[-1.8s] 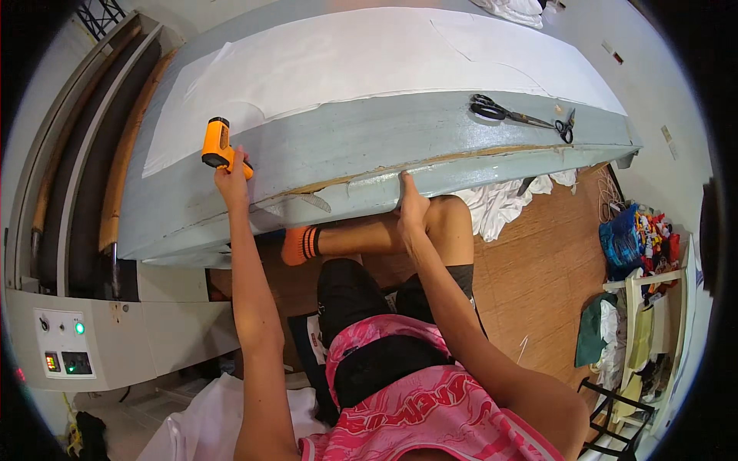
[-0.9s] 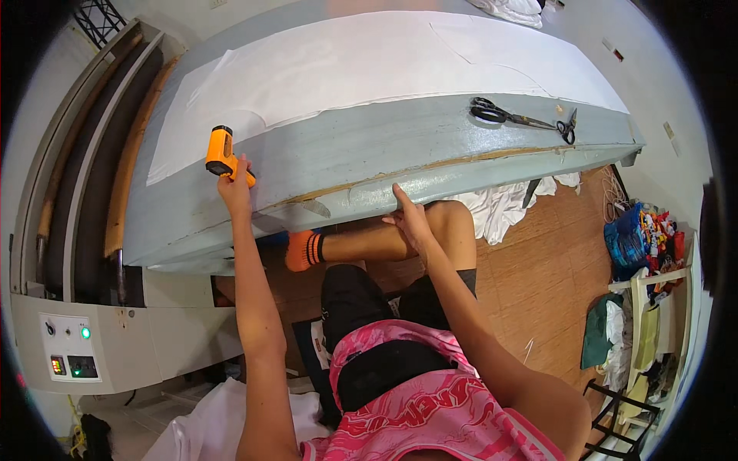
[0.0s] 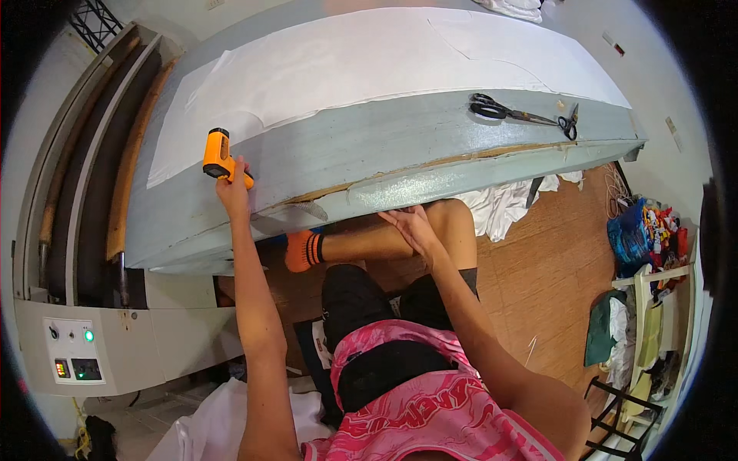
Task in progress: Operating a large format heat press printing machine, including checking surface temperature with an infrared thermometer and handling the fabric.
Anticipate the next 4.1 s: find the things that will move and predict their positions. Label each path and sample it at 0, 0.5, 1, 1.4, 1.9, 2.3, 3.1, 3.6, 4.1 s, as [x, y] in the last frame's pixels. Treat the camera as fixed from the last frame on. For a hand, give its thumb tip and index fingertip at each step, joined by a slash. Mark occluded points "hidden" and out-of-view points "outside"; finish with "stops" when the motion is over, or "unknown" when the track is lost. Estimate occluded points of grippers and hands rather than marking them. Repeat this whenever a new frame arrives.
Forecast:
right hand: [394, 208]/[393, 197] [388, 208]/[393, 205] [386, 202]/[390, 197] [385, 190]/[385, 192] [385, 190]/[388, 194] [387, 193]/[389, 193] [395, 201]/[396, 201] stops

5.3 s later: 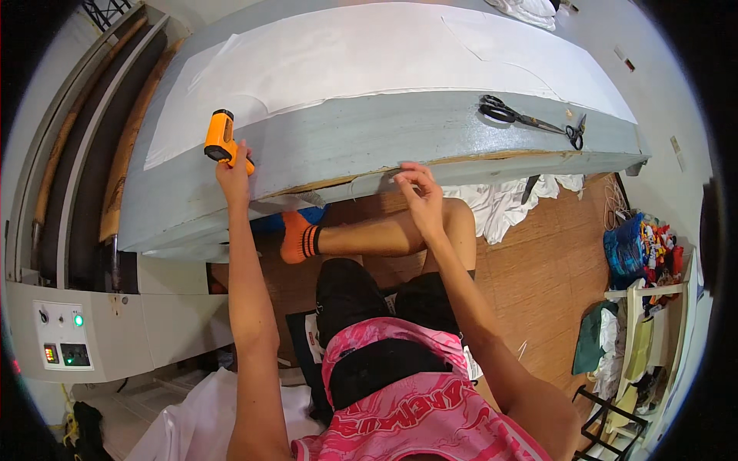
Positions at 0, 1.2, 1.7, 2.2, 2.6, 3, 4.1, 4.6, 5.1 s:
orange infrared thermometer: [223, 139] [220, 146] [210, 149] [237, 139] [237, 136] [236, 138] [246, 132] [243, 144] [236, 151]
left hand: [241, 143]/[241, 146] [240, 148]/[238, 151] [236, 150]/[236, 166] [252, 154]/[239, 150] [258, 149]/[245, 144] [257, 148]/[235, 143] [268, 150]/[242, 140] [268, 152]/[262, 157] [258, 155]/[255, 167]
right hand: [401, 178]/[398, 176] [392, 136]/[389, 140] [390, 128]/[381, 130] [317, 187]/[313, 165] [399, 136]/[391, 126] [400, 132]/[395, 125] [419, 144]/[405, 128] [421, 145]/[410, 124] [418, 141]/[408, 130]

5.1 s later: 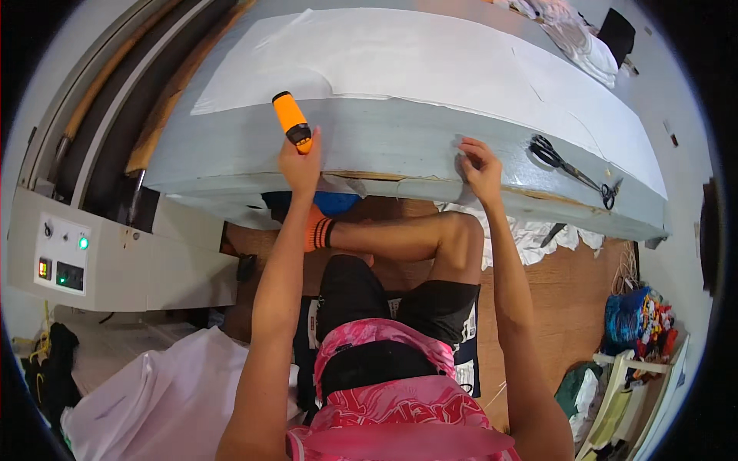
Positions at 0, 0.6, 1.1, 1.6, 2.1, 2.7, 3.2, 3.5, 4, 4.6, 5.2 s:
right hand: [467, 159]/[461, 147] [456, 158]/[456, 152] [460, 153]/[462, 151] [457, 155]/[459, 155] [462, 155]/[462, 157] [463, 154]/[463, 154] [457, 193]/[452, 188] [442, 198]/[439, 193] [441, 202]/[440, 195] [448, 196]/[444, 191] [449, 192]/[445, 189]

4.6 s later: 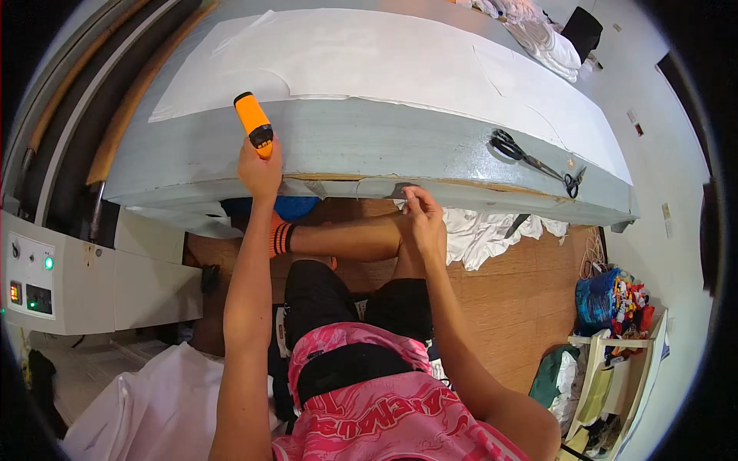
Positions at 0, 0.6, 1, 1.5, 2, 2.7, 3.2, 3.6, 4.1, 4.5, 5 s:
orange infrared thermometer: [254, 123] [253, 125] [253, 124] [255, 123] [258, 122] [259, 121] [260, 121] [260, 121] [260, 121] [259, 123] [256, 103]
right hand: [410, 193]/[405, 188] [411, 189]/[406, 186] [396, 203]/[394, 198] [369, 224]/[373, 222] [367, 224]/[371, 222] [357, 233]/[364, 233] [361, 227]/[368, 230] [363, 226]/[367, 226] [362, 230]/[365, 228] stops

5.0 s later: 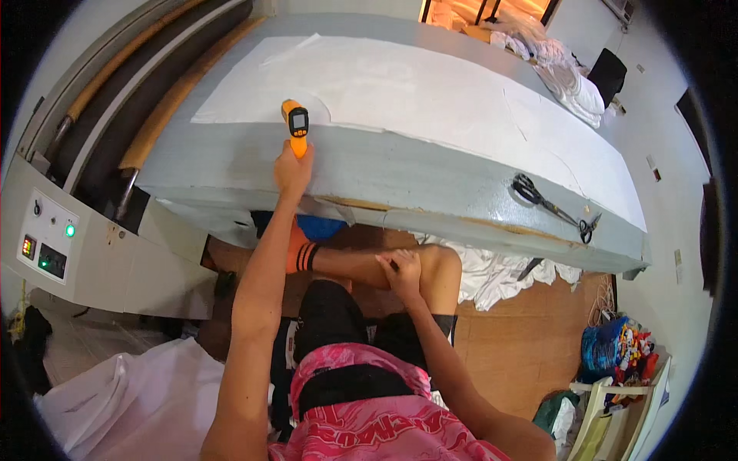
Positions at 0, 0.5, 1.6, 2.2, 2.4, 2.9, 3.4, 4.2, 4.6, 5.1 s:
orange infrared thermometer: [296, 124] [285, 112] [279, 120] [267, 122] [265, 122] [268, 118] [252, 128] [260, 125] [264, 125] [266, 124]
left hand: [307, 145]/[295, 149] [294, 129]/[287, 143] [283, 139]/[274, 143] [276, 135]/[269, 141] [276, 134]/[271, 140] [279, 130]/[277, 137] [277, 131]/[270, 132] [273, 134]/[271, 135] [279, 135]/[274, 134] [281, 135]/[277, 138]

